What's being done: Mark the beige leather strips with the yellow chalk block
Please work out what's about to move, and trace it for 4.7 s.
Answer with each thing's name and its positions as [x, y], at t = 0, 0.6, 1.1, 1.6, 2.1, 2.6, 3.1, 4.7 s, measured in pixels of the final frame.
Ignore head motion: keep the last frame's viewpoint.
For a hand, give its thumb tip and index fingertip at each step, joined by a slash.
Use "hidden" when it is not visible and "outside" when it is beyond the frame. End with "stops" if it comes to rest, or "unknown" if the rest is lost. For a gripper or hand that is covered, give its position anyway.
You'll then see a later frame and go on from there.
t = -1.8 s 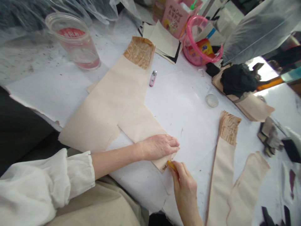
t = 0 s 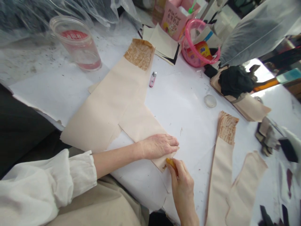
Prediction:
yellow chalk block: [171, 163] [169, 171] [169, 173] [168, 174] [169, 173] [187, 190] [184, 189] [199, 183]
left hand: [175, 151]/[176, 151] [174, 150]/[176, 150] [174, 150]/[177, 150] [174, 150]/[176, 150] [174, 150]/[177, 150] [175, 151]/[177, 152] [177, 159]/[177, 158] outside
right hand: [172, 164]/[168, 163] [171, 173]/[168, 172] [171, 174]/[167, 173] [170, 175]/[167, 175] [172, 175]/[169, 176] [185, 185]/[180, 183] [182, 181]/[177, 180] [192, 178]/[193, 171]

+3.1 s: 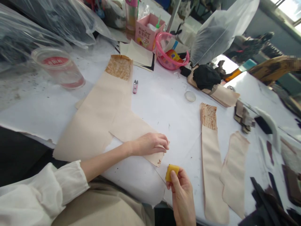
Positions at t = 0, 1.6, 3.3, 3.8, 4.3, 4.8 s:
yellow chalk block: [172, 173] [182, 164] hidden hidden [180, 163] [180, 163]
short beige leather strip: [138, 134] [138, 134] hidden hidden [139, 153] [136, 156]
left hand: [167, 152]/[167, 151] outside unknown
right hand: [173, 169]/[170, 170] [183, 166]/[184, 160] unknown

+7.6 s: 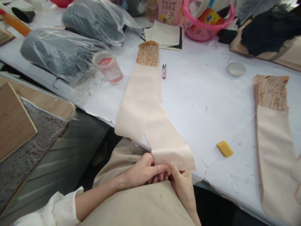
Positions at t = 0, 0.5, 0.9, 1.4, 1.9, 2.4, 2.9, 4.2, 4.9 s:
short beige leather strip: [167, 135] [167, 136] [167, 136] [174, 137] [172, 136] [173, 135] [173, 135] [173, 135] [176, 136]
left hand: [170, 166]/[166, 177] [166, 175]/[164, 180] [162, 173]/[163, 178] [174, 176]/[171, 165] [171, 167]/[168, 176] [173, 182]/[171, 174] [171, 169]/[168, 178] [171, 169]/[167, 175] [171, 171]/[165, 175]
right hand: [170, 159]/[168, 172] [170, 158]/[167, 166] [169, 159]/[165, 166] [177, 158]/[174, 155] [173, 156]/[171, 175] [176, 158]/[172, 169] [173, 158]/[169, 169] [179, 158]/[177, 161] [186, 157]/[183, 161]

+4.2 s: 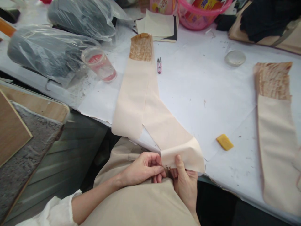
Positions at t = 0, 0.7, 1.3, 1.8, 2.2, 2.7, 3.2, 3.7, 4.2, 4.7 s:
short beige leather strip: [170, 132] [174, 133] [173, 132] [174, 133] [184, 133] [186, 132] [191, 131] [187, 134] stops
left hand: [169, 167]/[166, 172] [169, 169]/[164, 172] [174, 166]/[169, 171] [173, 162]/[169, 171] [186, 161]/[182, 166] [189, 161]/[182, 162] [198, 162]/[186, 164] [199, 161]/[206, 152] [199, 158]/[205, 150] [199, 158]/[205, 150]
right hand: [177, 155]/[176, 158] [185, 154]/[182, 158] [178, 154]/[175, 159] [180, 153]/[179, 157] unknown

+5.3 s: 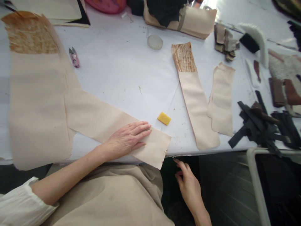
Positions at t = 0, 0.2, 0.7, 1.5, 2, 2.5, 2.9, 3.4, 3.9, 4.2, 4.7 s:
right hand: [177, 172]/[174, 164] [174, 169]/[171, 172] [166, 166]/[162, 169] [173, 166]/[172, 166] [172, 170]/[171, 162] [163, 159]/[162, 168] [160, 160]/[163, 169] [168, 163]/[167, 172] [157, 160]/[163, 167] [159, 160]/[161, 169] [170, 166]/[170, 178]

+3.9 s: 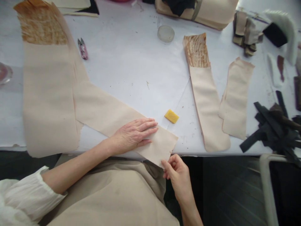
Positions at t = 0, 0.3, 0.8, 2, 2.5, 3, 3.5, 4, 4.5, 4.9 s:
right hand: [163, 159]/[168, 166] [165, 160]/[166, 168] [176, 166]/[174, 178] [166, 173]/[163, 181] [175, 175]/[172, 167] [172, 160]/[169, 160] [162, 151]/[163, 159] [170, 161]/[170, 169] [165, 156]/[168, 158] [167, 156]/[167, 165]

